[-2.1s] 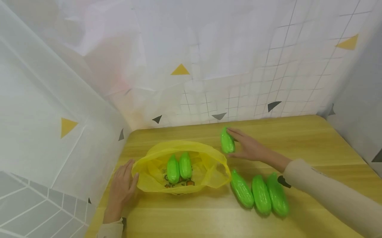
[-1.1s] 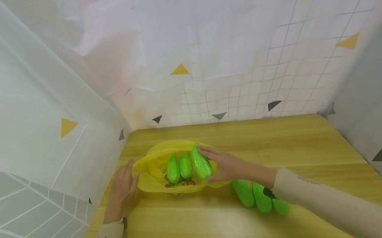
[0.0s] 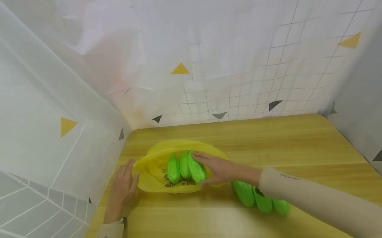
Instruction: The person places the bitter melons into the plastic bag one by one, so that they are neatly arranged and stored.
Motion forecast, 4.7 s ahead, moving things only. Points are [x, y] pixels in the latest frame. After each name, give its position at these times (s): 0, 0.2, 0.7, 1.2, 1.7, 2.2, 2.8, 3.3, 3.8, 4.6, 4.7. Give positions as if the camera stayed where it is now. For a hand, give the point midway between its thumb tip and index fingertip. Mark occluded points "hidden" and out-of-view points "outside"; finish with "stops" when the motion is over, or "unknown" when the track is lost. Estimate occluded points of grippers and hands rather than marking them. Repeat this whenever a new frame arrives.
right hand: [200, 170] [199, 167] [199, 167] [200, 171] [199, 169] [200, 169] [200, 167] [199, 167] [199, 167] [202, 163] [205, 163]

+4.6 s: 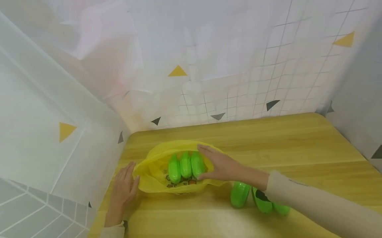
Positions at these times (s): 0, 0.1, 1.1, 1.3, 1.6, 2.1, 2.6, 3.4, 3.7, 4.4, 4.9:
green bitter melon: [281, 206] [281, 206] [281, 206] [281, 206] [281, 206] [281, 206] [279, 194] [278, 194] [278, 195] [275, 184] [252, 161]
right hand: [201, 163] [204, 163] [255, 177] [264, 178] [271, 182] [278, 186] [283, 194] [282, 198] [281, 198] [280, 185] [257, 162]

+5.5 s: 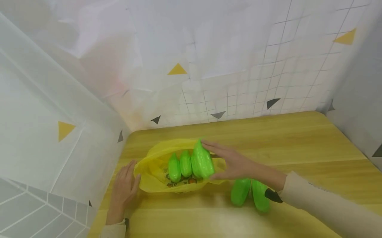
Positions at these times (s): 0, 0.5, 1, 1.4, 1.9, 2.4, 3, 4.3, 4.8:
green bitter melon: [204, 161] [181, 183] [178, 181] [176, 179] [175, 183] [172, 179] stops
left hand: [141, 169] [141, 169] [142, 168] [141, 173] [141, 176] [140, 175] [140, 175] [140, 173] [140, 179]
right hand: [210, 162] [186, 185] [182, 183] [179, 181] [178, 185] [174, 179] stops

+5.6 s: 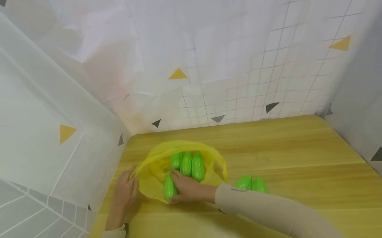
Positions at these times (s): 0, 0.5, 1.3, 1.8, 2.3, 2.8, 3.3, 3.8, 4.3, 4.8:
left hand: [140, 182] [140, 182] [141, 182] [142, 180] [142, 178] [141, 176] stops
right hand: [173, 186] [174, 187] [173, 185] [173, 183] [190, 180] [227, 178] [255, 185] [261, 195] [267, 199] [264, 198]

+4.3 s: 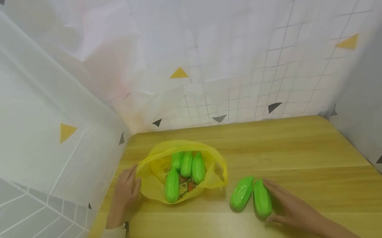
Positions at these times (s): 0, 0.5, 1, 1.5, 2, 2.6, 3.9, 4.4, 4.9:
green bitter melon: [263, 198] [262, 200] [258, 201] [255, 200] [258, 185] [225, 176] [181, 195] [180, 192] [177, 195]
right hand: [268, 201] [266, 200] [264, 200] [263, 200] [268, 184] [237, 176] [190, 195] [187, 190] [185, 193]

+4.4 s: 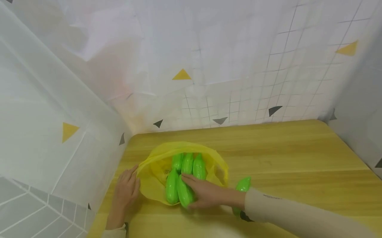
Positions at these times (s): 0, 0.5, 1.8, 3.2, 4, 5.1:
green bitter melon: [186, 192] [182, 195] [179, 190] stops
right hand: [188, 192] [186, 195] [182, 189] [179, 188] stops

